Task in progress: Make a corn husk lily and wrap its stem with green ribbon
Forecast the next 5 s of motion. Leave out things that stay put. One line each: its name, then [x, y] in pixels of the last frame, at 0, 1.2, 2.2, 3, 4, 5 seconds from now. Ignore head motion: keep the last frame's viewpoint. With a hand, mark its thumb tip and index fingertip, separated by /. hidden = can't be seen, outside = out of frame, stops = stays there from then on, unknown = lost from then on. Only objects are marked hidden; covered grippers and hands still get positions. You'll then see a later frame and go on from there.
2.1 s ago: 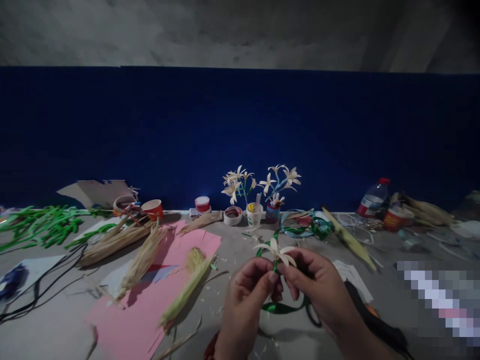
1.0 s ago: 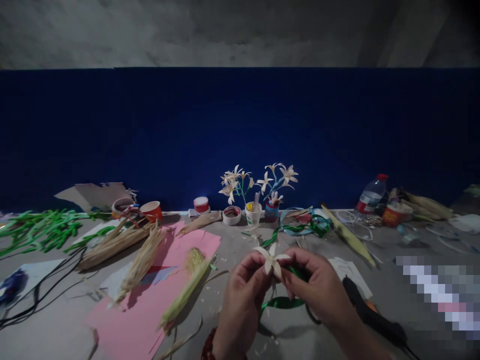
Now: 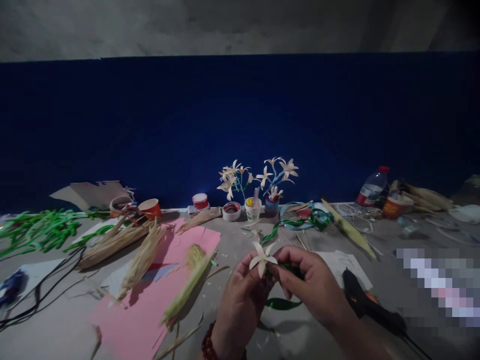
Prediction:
corn husk lily: [263, 259] [262, 256] [262, 256] [256, 259] [253, 260] [252, 262]
green ribbon: [281, 304] [284, 301] [270, 298] [277, 309] [277, 309] [275, 305]
left hand: [267, 265]/[266, 263] [267, 262]/[268, 264] [261, 264]/[259, 262] [258, 268]/[251, 266] [256, 267]/[250, 261] [257, 270]/[254, 266]
right hand: [270, 267]/[273, 275] [270, 263]/[271, 267] [271, 266]/[270, 272] [264, 268]/[262, 267] [261, 269]/[260, 270] [265, 271]/[266, 276]

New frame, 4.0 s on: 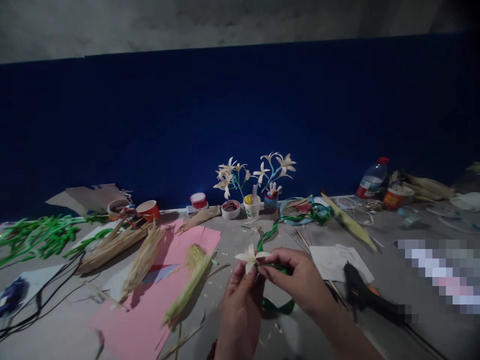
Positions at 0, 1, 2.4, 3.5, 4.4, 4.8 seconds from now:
corn husk lily: [252, 259] [251, 261] [253, 268] [254, 270] [253, 265] [255, 265]
green ribbon: [277, 307] [275, 303] [278, 313] [278, 313] [271, 304] [278, 319]
left hand: [255, 266]/[249, 260] [256, 269]/[253, 265] [256, 277]/[258, 256] [259, 281]/[260, 265] [251, 272]/[249, 263] [255, 274]/[250, 270]
right hand: [260, 268]/[259, 269] [264, 269]/[266, 274] [261, 275]/[267, 286] [266, 279]/[269, 290] [266, 275]/[262, 280] [259, 274]/[262, 279]

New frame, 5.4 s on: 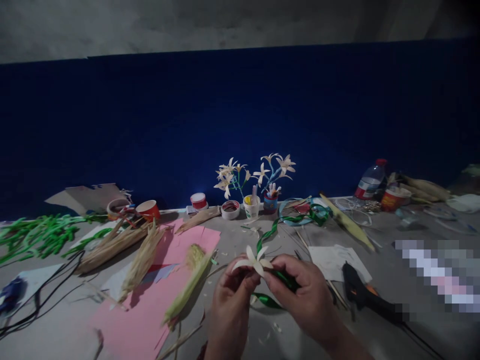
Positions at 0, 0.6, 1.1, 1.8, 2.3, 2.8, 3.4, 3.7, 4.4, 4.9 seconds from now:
green ribbon: [269, 301] [280, 322] [268, 292] [271, 302] [281, 319] [275, 305] [281, 321] [276, 312] [279, 316] [270, 295]
left hand: [257, 272]/[252, 267] [256, 276]/[253, 263] [256, 269]/[252, 262] [254, 268]/[256, 262] [260, 271]/[263, 275] [259, 270]/[254, 259] [262, 272]/[261, 262] [262, 269]/[257, 257] stops
right hand: [267, 275]/[266, 282] [262, 272]/[268, 284] [269, 272]/[264, 275] [263, 270]/[261, 276] [265, 274]/[268, 278] [271, 273]/[272, 280] [268, 272]/[271, 283] [270, 271]/[269, 278] [266, 270]/[266, 279] [273, 272]/[264, 269]

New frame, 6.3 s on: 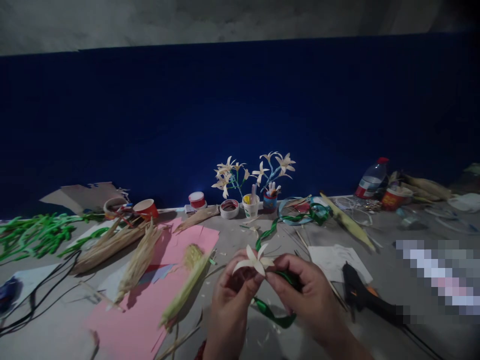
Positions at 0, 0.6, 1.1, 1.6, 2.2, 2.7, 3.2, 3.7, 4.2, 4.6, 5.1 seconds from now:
green ribbon: [276, 318] [283, 321] [286, 327] [282, 325] [281, 321] [279, 336] [266, 297] [282, 326] [277, 319] [275, 309] [280, 336]
left hand: [257, 272]/[254, 260] [259, 272]/[260, 269] [264, 278]/[265, 263] [263, 278]/[263, 266] [256, 273]/[255, 262] [264, 277]/[266, 268] [258, 271]/[260, 267] [264, 279]/[262, 276] [266, 277]/[263, 273] [260, 275]/[260, 273] [269, 280]/[270, 271]
right hand: [265, 273]/[269, 282] [273, 278]/[270, 283] [268, 288]/[272, 292] [272, 285]/[273, 291] [270, 282]/[264, 288] [265, 281]/[271, 291] [271, 281]/[266, 285] [269, 284]/[269, 291] [272, 285]/[281, 297] [272, 284]/[273, 293] [269, 286]/[277, 294]

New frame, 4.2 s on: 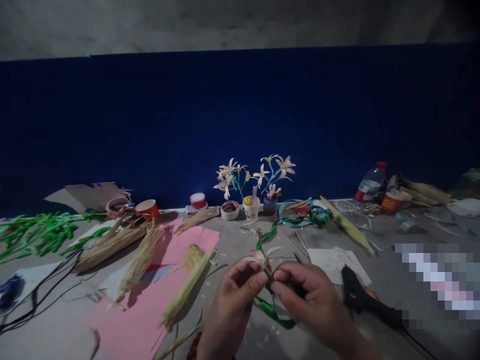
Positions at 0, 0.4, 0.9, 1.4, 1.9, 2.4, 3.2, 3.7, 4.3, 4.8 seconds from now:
corn husk lily: [261, 261] [260, 261] [261, 263] [261, 267] [258, 265] [259, 263] [260, 265] [261, 265] [259, 264] [248, 267]
green ribbon: [276, 317] [274, 308] [279, 333] [272, 302] [281, 330] [272, 300] [283, 316] [280, 302] [280, 300] [273, 301]
left hand: [265, 276]/[262, 273] [260, 274]/[260, 272] [268, 278]/[270, 270] [265, 276]/[262, 278] [265, 276]/[268, 264] [264, 273]/[263, 265] [266, 272]/[267, 265] [266, 274]/[268, 271] [266, 274]/[267, 270] [256, 276]/[260, 275]
right hand: [271, 284]/[280, 296] [271, 283]/[272, 292] [269, 285]/[276, 293] [274, 284]/[269, 289] [268, 287]/[272, 296] [275, 282]/[270, 288] [273, 284]/[277, 287] [278, 283]/[280, 289] [280, 281]/[282, 289] unknown

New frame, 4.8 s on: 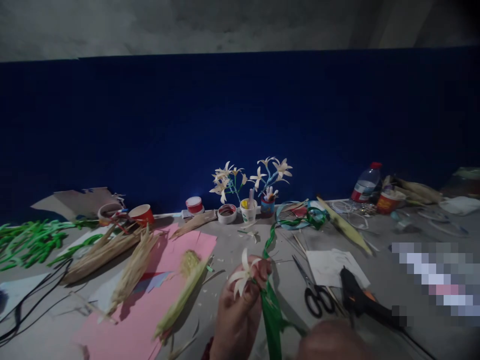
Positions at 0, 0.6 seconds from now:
corn husk lily: [246, 274] [235, 288]
green ribbon: [271, 310] [293, 294]
left hand: [254, 284]/[258, 283] [251, 287]/[251, 301]

